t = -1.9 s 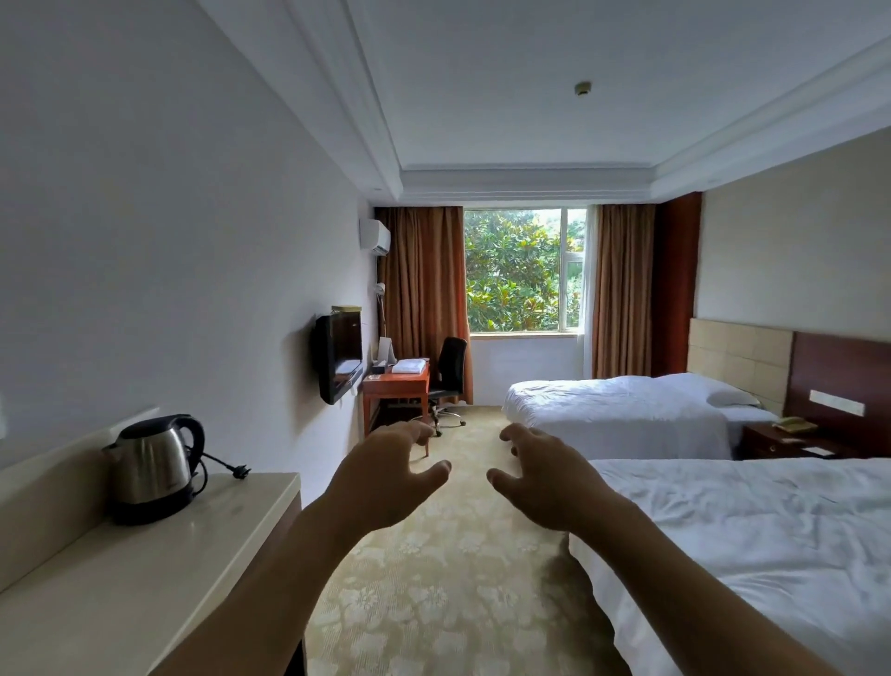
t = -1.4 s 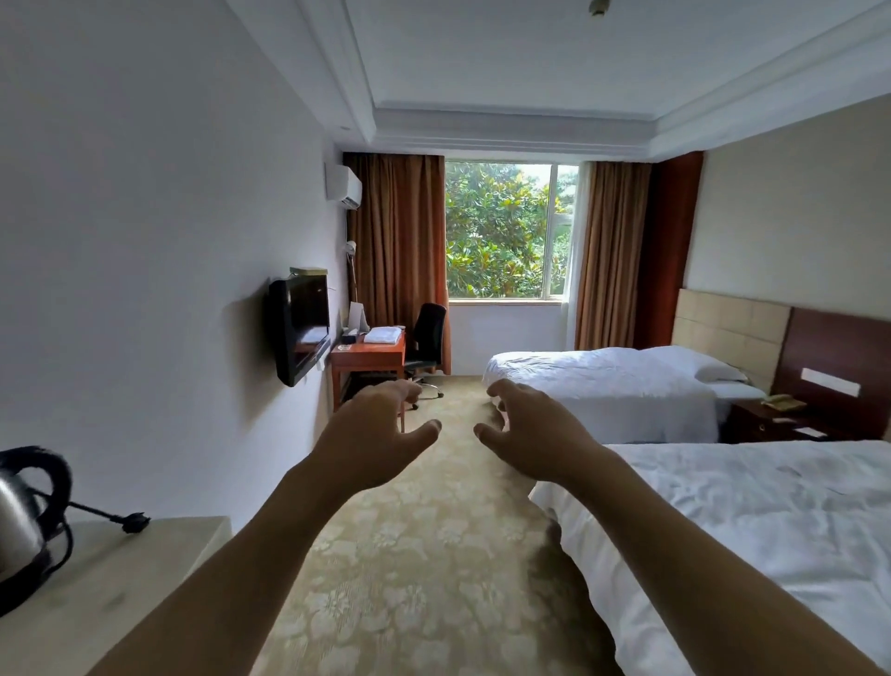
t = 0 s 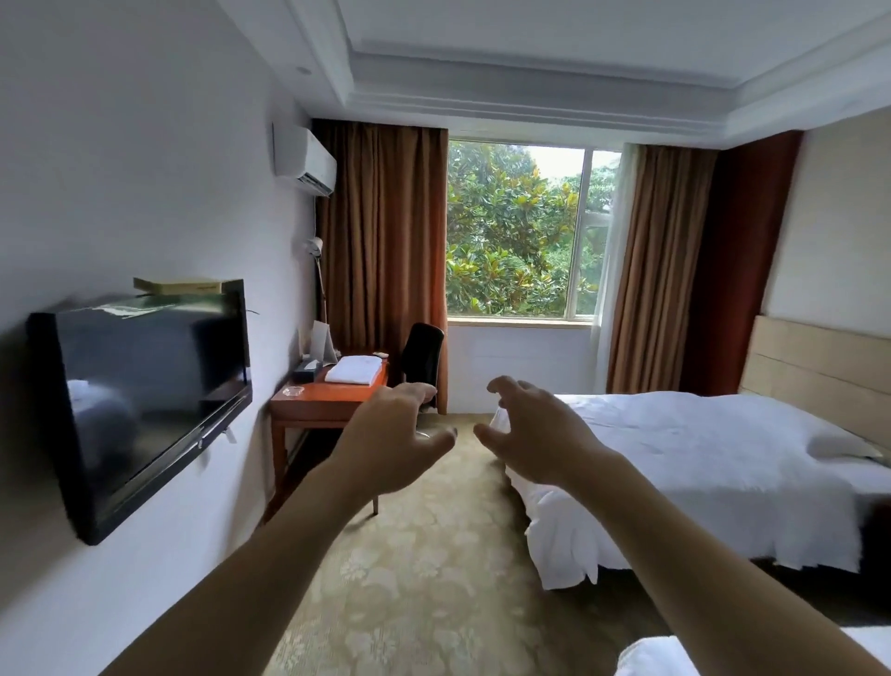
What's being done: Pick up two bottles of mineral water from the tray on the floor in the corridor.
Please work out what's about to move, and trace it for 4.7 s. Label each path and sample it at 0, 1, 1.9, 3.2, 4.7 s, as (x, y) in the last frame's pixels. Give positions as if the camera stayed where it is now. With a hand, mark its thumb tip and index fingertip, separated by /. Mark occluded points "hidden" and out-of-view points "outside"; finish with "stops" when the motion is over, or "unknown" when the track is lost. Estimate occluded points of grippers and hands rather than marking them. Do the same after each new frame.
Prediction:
left hand: (453, 428)/(436, 383) (455, 314)/(445, 305) (371, 298)/(361, 290) (397, 379)/(400, 382) unknown
right hand: (475, 426)/(489, 395) (459, 320)/(463, 308) (372, 299)/(374, 294) (388, 378)/(367, 375) unknown

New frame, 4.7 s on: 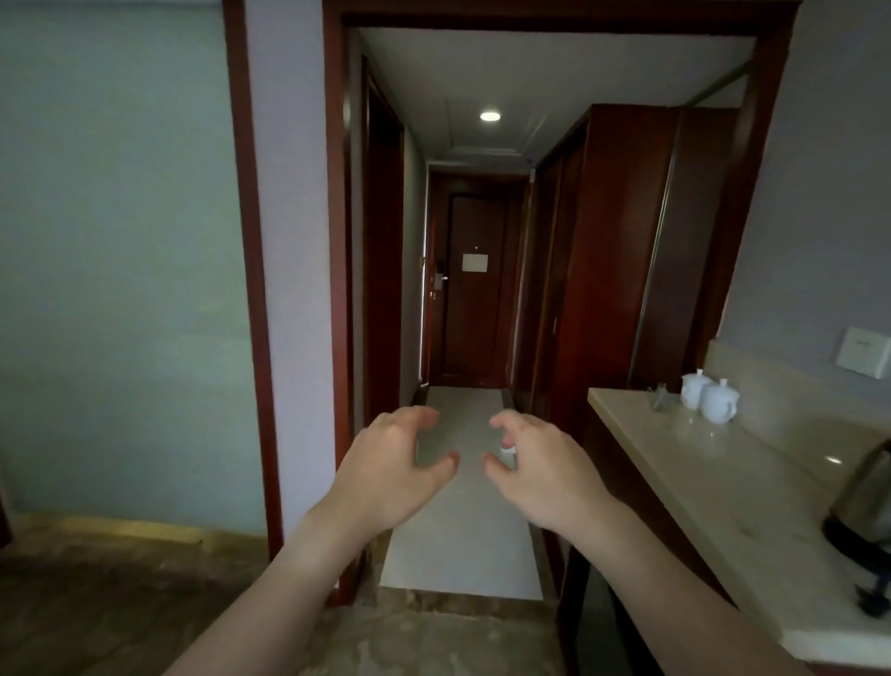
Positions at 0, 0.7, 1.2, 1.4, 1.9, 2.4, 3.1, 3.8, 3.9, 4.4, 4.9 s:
clear water bottle with white cap: hidden hidden hidden hidden hidden hidden hidden (506, 390) (506, 390) (504, 439) (505, 418)
clear water bottle with white cap: hidden hidden hidden hidden hidden hidden hidden (510, 398) (510, 398) (509, 438) (511, 421)
left hand: (458, 452)/(440, 406) (492, 335)/(485, 320) (470, 308)/(465, 297) (465, 301)/(461, 292) (485, 291)/(484, 285) (492, 289)/(490, 285) (495, 313)/(495, 313) (505, 369)/(505, 370) (505, 380)/(504, 383) (505, 437)/(504, 437) (506, 418)/(506, 416)
right hand: (478, 448)/(485, 410) (506, 335)/(514, 325) (479, 306)/(485, 302) (473, 299)/(479, 295) (489, 292)/(494, 289) (495, 288)/(499, 286) (500, 314)/(505, 314) (508, 378)/(513, 381) (507, 392)/(513, 395) (504, 438)/(512, 438) (504, 419)/(510, 422)

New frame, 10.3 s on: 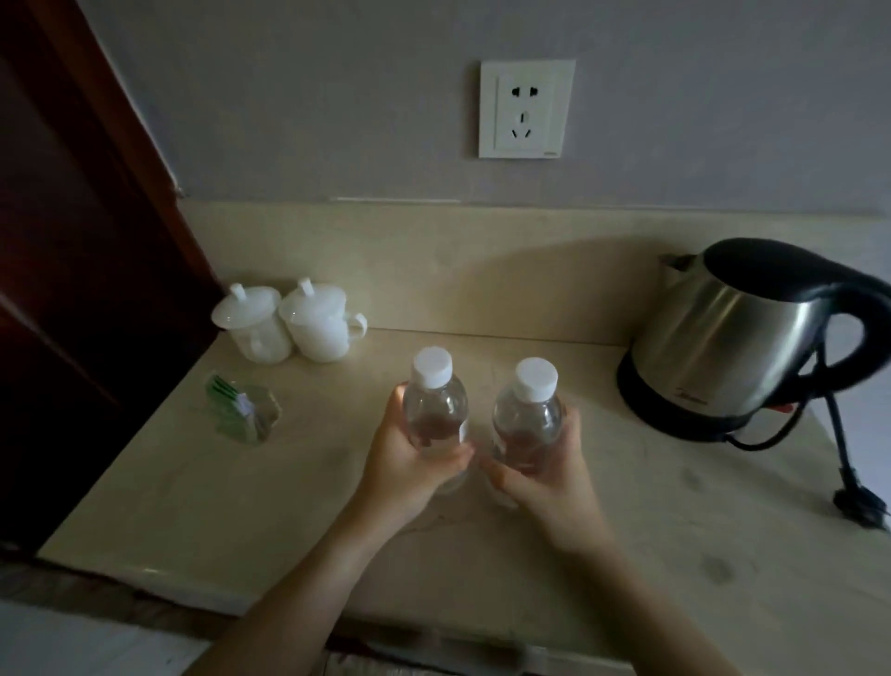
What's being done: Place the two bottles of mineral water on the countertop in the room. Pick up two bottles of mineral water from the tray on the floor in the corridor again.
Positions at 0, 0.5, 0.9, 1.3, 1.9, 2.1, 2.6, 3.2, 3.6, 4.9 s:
clear water bottle with white cap: (436, 421) (445, 379) (468, 331) (471, 312) (475, 303) (474, 301) (464, 299) hidden hidden hidden
clear water bottle with white cap: (526, 429) (535, 390) (527, 329) (524, 315) (522, 305) (521, 301) (512, 297) hidden hidden hidden
left hand: (465, 448)/(438, 410) (462, 441)/(448, 407) (486, 382)/(469, 359) (485, 360)/(473, 322) (475, 357)/(460, 319) (470, 354)/(457, 320) (459, 372)/(431, 334) unknown
right hand: (480, 467)/(526, 407) (497, 439)/(536, 402) (501, 376)/(526, 355) (504, 366)/(521, 339) (503, 355)/(518, 322) (504, 354)/(517, 318) (456, 376)/(496, 339) outside outside outside

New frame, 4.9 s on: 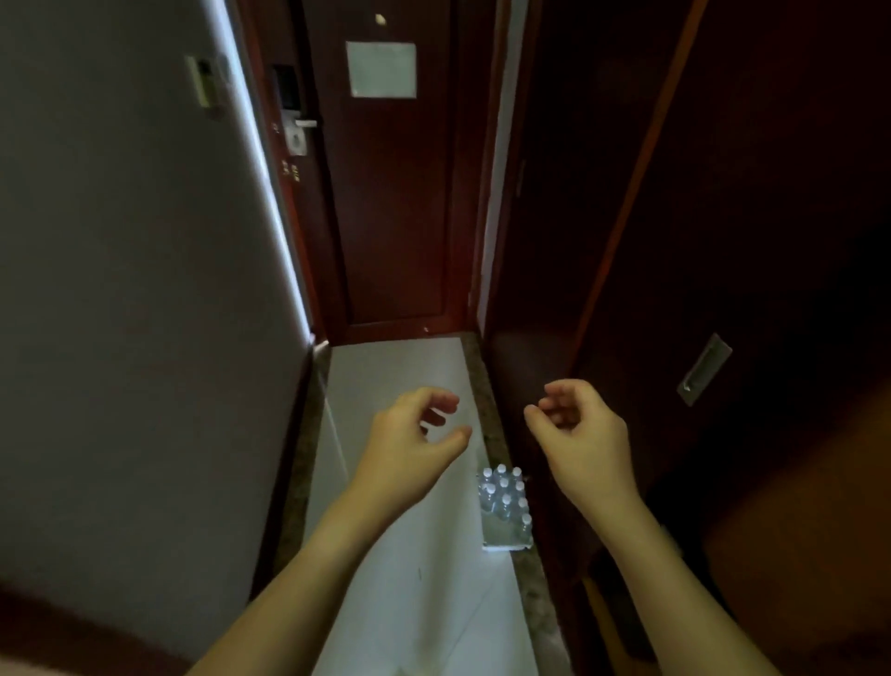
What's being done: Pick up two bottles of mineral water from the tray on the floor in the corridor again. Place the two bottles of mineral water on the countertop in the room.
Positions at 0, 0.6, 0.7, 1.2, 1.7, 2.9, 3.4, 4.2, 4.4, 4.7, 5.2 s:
clear water bottle with white cap: (490, 500) (490, 500) (490, 500) (490, 500) (485, 497) (552, 157) (615, 126) hidden hidden hidden hidden
clear water bottle with white cap: (507, 507) (507, 507) (507, 507) (507, 507) (496, 513) (584, 160) (656, 155) hidden hidden hidden hidden
left hand: (467, 426)/(462, 401) (492, 393)/(491, 381) (493, 403)/(492, 391) (490, 486)/(491, 472) (493, 506)/(491, 492) (564, 159)/(563, 138) (633, 119)/(644, 110) unknown
right hand: (529, 409)/(540, 391) (531, 384)/(537, 381) (527, 397)/(533, 396) (495, 491)/(513, 487) (488, 506)/(502, 500) (568, 166)/(584, 143) (633, 137)/(661, 128) unknown

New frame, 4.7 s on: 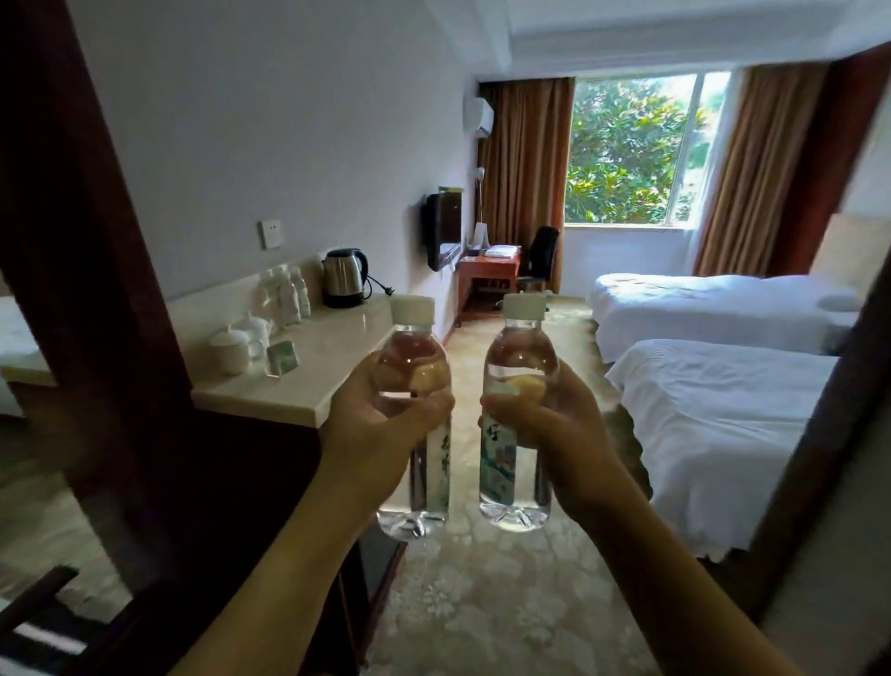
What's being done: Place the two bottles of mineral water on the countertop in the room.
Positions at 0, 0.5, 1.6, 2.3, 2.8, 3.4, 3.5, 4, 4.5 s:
clear water bottle with white cap: (412, 420) (481, 282) (415, 254) (347, 297) (344, 307) (298, 306) (292, 305) (276, 303) (273, 305)
clear water bottle with white cap: (518, 414) (535, 293) (436, 251) (359, 283) (357, 292) (328, 290) (324, 288) (308, 286) (306, 286)
left hand: (452, 395)/(429, 361) (499, 268)/(498, 261) (423, 249)/(416, 247) (347, 305)/(336, 296) (359, 318)/(339, 319) (312, 329)/(298, 317) (306, 326)/(292, 318) (288, 323)/(274, 322) (283, 327)/(265, 321)
right hand: (484, 401)/(492, 373) (516, 275)/(522, 263) (430, 246)/(427, 239) (353, 298)/(349, 290) (360, 314)/(353, 306) (332, 313)/(327, 305) (328, 312)/(323, 303) (314, 308)/(307, 300) (313, 309)/(306, 299)

